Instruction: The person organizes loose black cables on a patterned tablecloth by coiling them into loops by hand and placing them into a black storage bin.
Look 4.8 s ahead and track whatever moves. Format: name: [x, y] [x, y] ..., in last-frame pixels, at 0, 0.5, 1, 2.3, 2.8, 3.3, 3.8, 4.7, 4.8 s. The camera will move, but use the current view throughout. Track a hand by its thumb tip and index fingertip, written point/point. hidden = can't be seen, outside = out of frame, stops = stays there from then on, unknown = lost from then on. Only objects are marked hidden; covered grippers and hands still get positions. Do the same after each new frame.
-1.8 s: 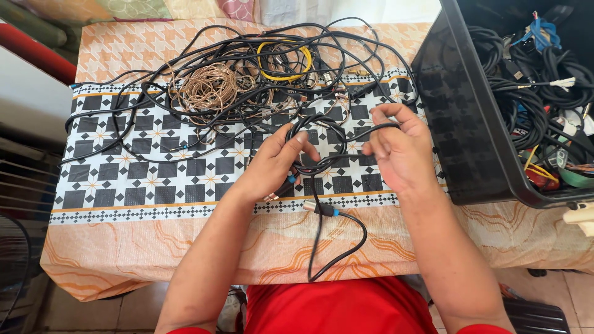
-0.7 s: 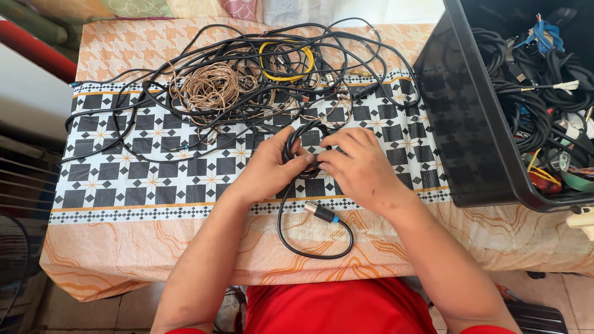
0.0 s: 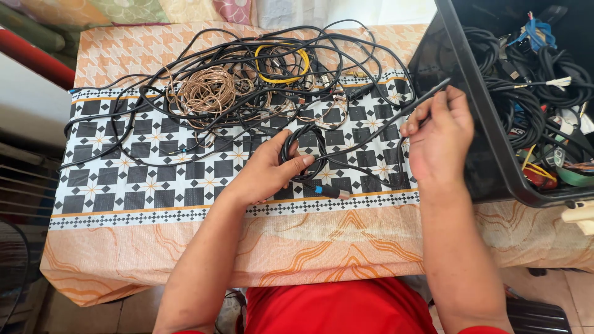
black XLR cable with blue-ringed connectors: [308, 154] [282, 140] [284, 135] [239, 116] [252, 126] [288, 133] [322, 130] [317, 175] [317, 176]
left hand: [313, 158]/[308, 144] [294, 142]/[280, 144] [297, 140]/[280, 144] [223, 128]/[225, 120] [238, 145]/[242, 127] [257, 127]/[275, 129] [299, 135]/[313, 139] [311, 165]/[312, 155] [315, 168]/[307, 160]
right hand: [441, 93]/[438, 94] [384, 135]/[393, 81] [308, 170]/[313, 135] [366, 136]/[374, 155] [341, 161]/[327, 173] [304, 169]/[298, 132] [344, 142]/[333, 123] [333, 167]/[332, 175] [332, 167]/[332, 176]

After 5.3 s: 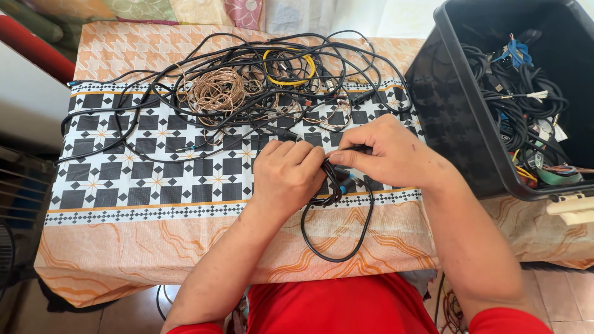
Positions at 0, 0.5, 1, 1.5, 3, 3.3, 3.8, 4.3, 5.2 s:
black XLR cable with blue-ringed connectors: [330, 178] [310, 178] [274, 163] [286, 158] [319, 161] [322, 163] [327, 161] [321, 155] [319, 156]
left hand: [318, 163]/[317, 160] [331, 156]/[334, 128] [276, 118]/[276, 115] [272, 117]/[269, 117] [319, 154]/[313, 143] [327, 156]/[332, 158] [310, 140]/[336, 148] [307, 141]/[327, 146] [308, 140]/[317, 130]
right hand: [334, 160]/[348, 163] [356, 129]/[369, 117] [387, 81]/[408, 64] [330, 137]/[339, 118] [333, 148]/[328, 130] [334, 146]/[340, 139] [345, 140]/[344, 139] [341, 148]/[336, 136] [333, 152]/[329, 138]

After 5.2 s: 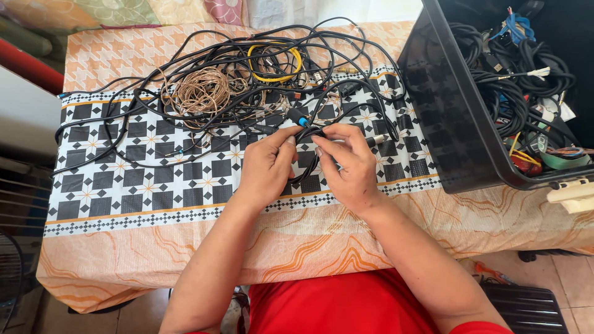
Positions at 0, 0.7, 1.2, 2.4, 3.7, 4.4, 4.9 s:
black XLR cable with blue-ringed connectors: [305, 156] [303, 157] [307, 158] [296, 160] [273, 150] [281, 155] [280, 152]
left hand: [292, 140]/[302, 129] [301, 143]/[308, 144] [305, 154]/[304, 130] [295, 140]/[299, 134] [255, 115]/[256, 104] [269, 123]/[272, 114] [265, 124]/[266, 114]
right hand: [320, 151]/[313, 137] [317, 151]/[310, 137] [318, 153]/[321, 146] [301, 160]/[304, 161] [405, 125]/[398, 98] [464, 96]/[416, 98] [404, 107]/[411, 114]

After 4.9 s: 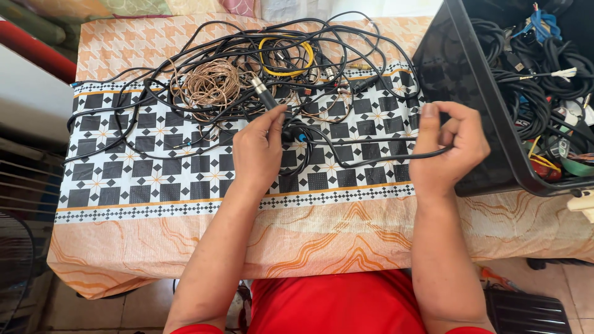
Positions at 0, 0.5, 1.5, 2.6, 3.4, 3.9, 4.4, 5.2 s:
black XLR cable with blue-ringed connectors: [295, 147] [267, 136] [314, 174] [321, 174] [294, 154] [290, 149] [290, 146] [295, 142]
left hand: [281, 117]/[283, 107] [246, 102]/[248, 91] [308, 140]/[324, 127] [312, 168]/[330, 149] [295, 142]/[283, 139] [310, 136]/[283, 137] [309, 135]/[289, 129] [299, 127]/[292, 124]
right hand: [426, 105]/[433, 112] [416, 103]/[429, 102] [335, 174]/[332, 144] [332, 166]/[329, 163] [366, 145]/[371, 131] [382, 104]/[393, 76] [322, 135]/[317, 116] [318, 143]/[312, 132]

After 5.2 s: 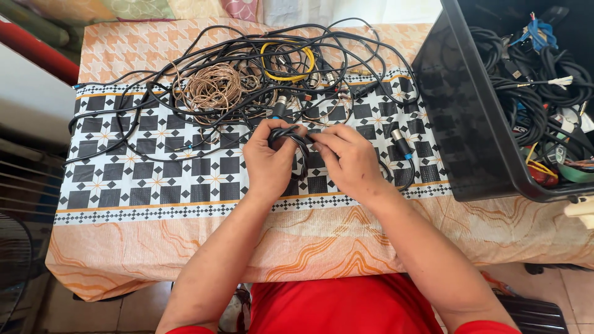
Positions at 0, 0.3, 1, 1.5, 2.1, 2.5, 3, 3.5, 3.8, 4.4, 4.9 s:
black XLR cable with blue-ringed connectors: [295, 147] [296, 144] [306, 141] [306, 141] [290, 130] [282, 128] [272, 128] [280, 136] [299, 139] [329, 133] [326, 150]
left hand: [298, 132]/[292, 128] [296, 128]/[285, 131] [310, 138]/[303, 136] [306, 139]/[300, 131] [287, 121]/[282, 118] [275, 118]/[270, 115] [269, 113]/[267, 108] [252, 113]/[269, 112] [268, 119]/[285, 115] [305, 137]/[301, 135] [317, 148]/[304, 138]
right hand: [317, 147]/[312, 137] [300, 166]/[298, 158] [306, 163]/[318, 140] [319, 161]/[336, 161] [428, 111]/[422, 133] [459, 103]/[444, 113] [434, 93]/[431, 86] [390, 137]/[385, 102] [314, 156]/[330, 117] [347, 136]/[346, 121] [345, 146]/[340, 133]

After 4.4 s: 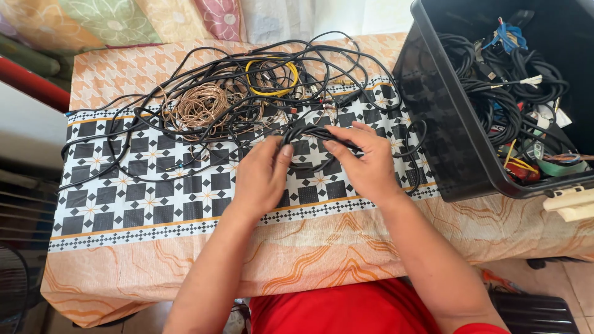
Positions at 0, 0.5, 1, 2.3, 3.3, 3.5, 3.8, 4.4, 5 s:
black XLR cable with blue-ringed connectors: [311, 144] [308, 161] [310, 177] [303, 176] [305, 177] [295, 166] [294, 167] [300, 166] [303, 161]
left hand: [287, 149]/[284, 147] [300, 159]/[287, 150] [299, 163]/[309, 144] [304, 161]/[303, 141] [304, 160]/[302, 150] [289, 145]/[288, 135] [291, 147]/[292, 140] [289, 157]/[296, 136] [295, 151]/[305, 155]
right hand: [328, 145]/[326, 131] [327, 155]/[322, 143] [320, 168]/[324, 155] [318, 162]/[318, 142] [321, 163]/[318, 157] [312, 167]/[304, 149] [299, 167]/[303, 154] [325, 158]/[320, 167] [342, 146]/[339, 152]

